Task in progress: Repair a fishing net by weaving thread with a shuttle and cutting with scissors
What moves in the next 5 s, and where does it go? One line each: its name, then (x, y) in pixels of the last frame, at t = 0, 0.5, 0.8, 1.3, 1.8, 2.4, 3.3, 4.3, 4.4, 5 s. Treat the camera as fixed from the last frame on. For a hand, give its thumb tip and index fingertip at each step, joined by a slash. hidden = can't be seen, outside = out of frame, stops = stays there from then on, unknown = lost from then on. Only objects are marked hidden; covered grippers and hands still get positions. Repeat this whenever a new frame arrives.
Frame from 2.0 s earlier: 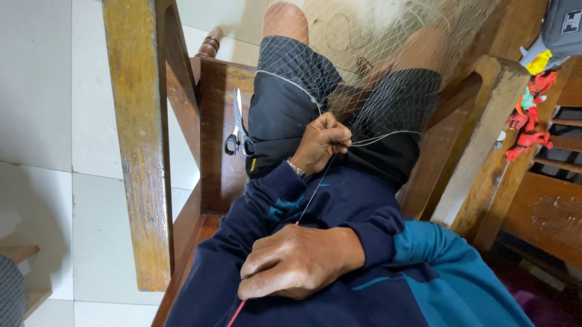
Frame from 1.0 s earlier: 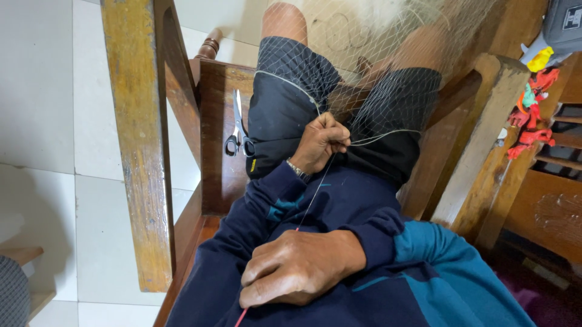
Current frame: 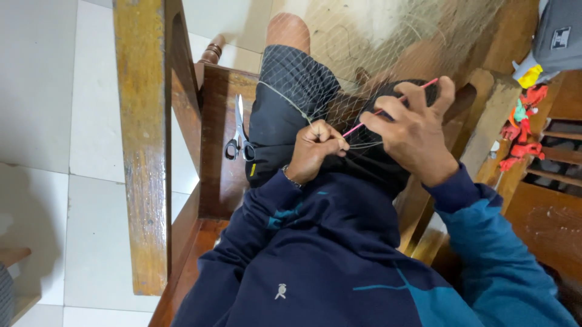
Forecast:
pink netting shuttle: (387, 109) (373, 103) (356, 124) (359, 121) (360, 125) (354, 128) (357, 130) (351, 135) (357, 126) (348, 150)
translucent fishing net: (373, 69) (368, 66) (368, 66) (367, 66) (373, 65) (366, 61) (369, 58) (368, 59) (364, 51) (372, 68)
right hand: (378, 110)/(366, 118) (357, 115)/(360, 123) (343, 130)/(349, 135) (342, 138)/(350, 143) (369, 105)/(365, 110) (372, 99)/(368, 112) (362, 110)/(359, 112) (356, 91)/(351, 94) (367, 81)/(361, 85) (354, 104)/(353, 104)

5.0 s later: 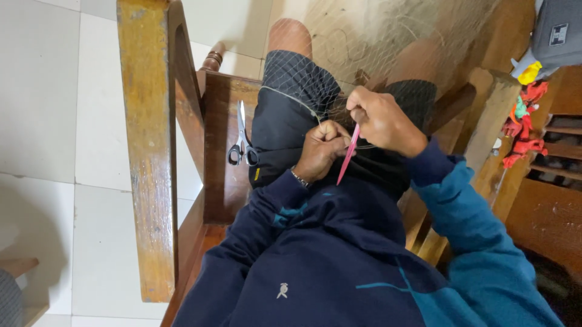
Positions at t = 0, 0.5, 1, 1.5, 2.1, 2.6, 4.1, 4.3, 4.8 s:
pink netting shuttle: (349, 153) (352, 147) (257, 235) (443, 211) (392, 110) (378, 72) (402, 78) (386, 123) (373, 142)
translucent fishing net: (371, 71) (372, 70) (369, 75) (368, 74) (368, 68) (340, 75) (368, 69) (373, 72) (374, 74)
right hand: (355, 107)/(353, 107) (341, 165)/(337, 163) (264, 241)/(245, 227) (439, 214)/(402, 217) (396, 125)/(365, 103) (386, 87)/(354, 65) (420, 82)/(409, 73) (395, 129)/(392, 120) (388, 142)/(384, 140)

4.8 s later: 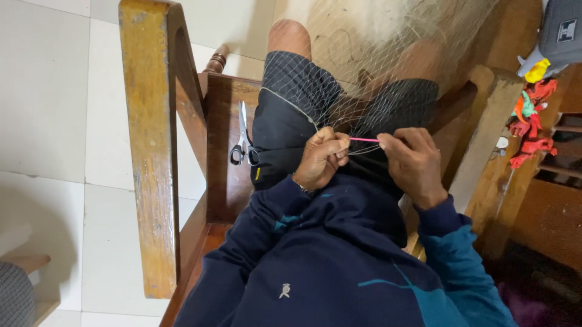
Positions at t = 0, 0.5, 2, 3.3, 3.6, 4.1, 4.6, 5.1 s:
pink netting shuttle: (371, 140) (338, 151) (205, 251) (186, 196) (184, 196) (179, 223) (370, 144) (345, 142)
left hand: (346, 143)/(326, 148) (347, 157)/(327, 156) (347, 152)/(327, 156) (353, 154)/(331, 149) (355, 160)/(334, 149) (351, 150)/(330, 149) stops
right hand: (386, 140)/(382, 138) (346, 155)/(344, 144) (215, 247)/(222, 254) (203, 199)/(195, 201) (198, 198)/(193, 200) (200, 213)/(182, 218) (384, 146)/(380, 141) (360, 151)/(359, 134)

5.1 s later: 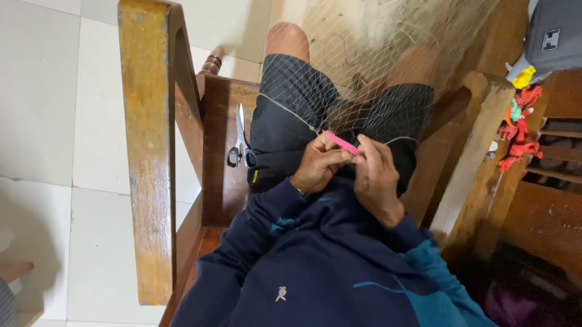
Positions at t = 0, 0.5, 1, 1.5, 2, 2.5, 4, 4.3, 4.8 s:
pink netting shuttle: (345, 144) (367, 143) (354, 158) (290, 211) (205, 265) (197, 265) (371, 155) (358, 156) (294, 208)
left hand: (347, 156)/(328, 152) (351, 153)/(328, 153) (350, 149)/(330, 150) (338, 157)/(327, 155) (343, 161)/(325, 158) (343, 162)/(325, 159) (335, 152)/(328, 148) stops
right hand: (359, 153)/(359, 136) (362, 146)/(361, 144) (367, 157)/(364, 157) (304, 206)/(294, 204) (224, 267)/(212, 276) (216, 268)/(202, 280) (383, 157)/(383, 156) (370, 157)/(370, 155) (301, 191)/(296, 194)

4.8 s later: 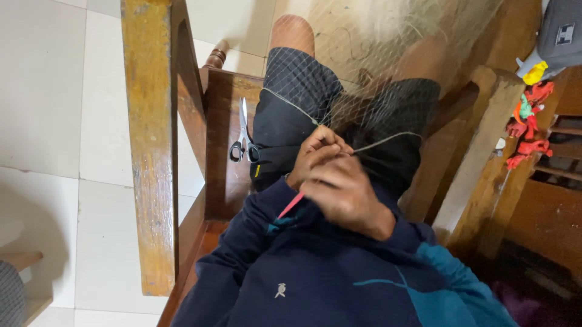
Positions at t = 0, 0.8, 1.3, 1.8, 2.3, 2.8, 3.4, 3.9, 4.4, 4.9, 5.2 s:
pink netting shuttle: (295, 202) (368, 167) (407, 134) (484, 10) (525, 64) (421, 88) (376, 161) (426, 185) (220, 116) (352, 129) (339, 135)
translucent fishing net: (373, 73) (374, 69) (374, 69) (370, 70) (369, 70) (370, 63) (380, 66) (374, 67) (393, 32) (351, 66) (347, 60)
left hand: (339, 147)/(332, 148) (336, 147)/(324, 147) (336, 150)/(323, 151) (331, 152)/(325, 146) (335, 148)/(326, 143) (341, 144)/(332, 140) (357, 137)/(347, 129) (340, 152)/(332, 149) (345, 157)/(344, 145) (330, 161)/(330, 159) (330, 165)/(329, 161)
right hand: (302, 185)/(298, 188) (363, 143)/(359, 153) (385, 127)/(386, 135) (542, 6)/outside (564, 20)/(528, 51) (421, 98)/(425, 93) (379, 166)/(378, 161) (424, 187)/(418, 184) (256, 120)/(245, 126) (388, 127)/(364, 117) (356, 124)/(356, 128)

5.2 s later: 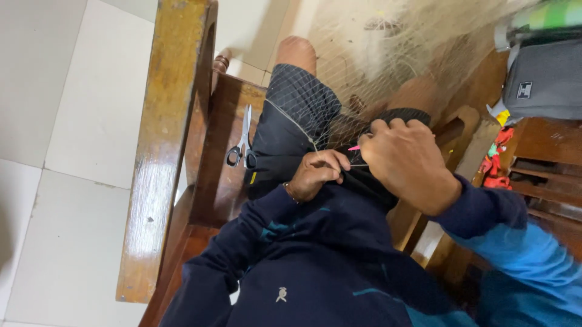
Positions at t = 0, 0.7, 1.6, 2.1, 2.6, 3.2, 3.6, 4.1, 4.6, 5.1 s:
pink netting shuttle: (357, 147) (345, 152) (319, 195) (238, 259) (221, 269) (213, 246) (221, 246) (232, 258) (223, 255) (227, 252)
translucent fishing net: (367, 82) (360, 81) (381, 93) (384, 99) (383, 98) (383, 100) stops
left hand: (339, 176)/(338, 173) (341, 176)/(339, 172) (343, 174)/(344, 171) (343, 163)/(340, 158) (346, 164)/(344, 158) (347, 173)/(346, 168) stops
right hand: (376, 138)/(374, 143) (353, 142)/(365, 150) (329, 188)/(322, 188) (254, 241)/(251, 242) (235, 255)/(236, 254) (221, 233)/(221, 234) (233, 231)/(228, 232) (241, 245)/(243, 244) (233, 243)/(236, 240) (240, 235)/(241, 234)

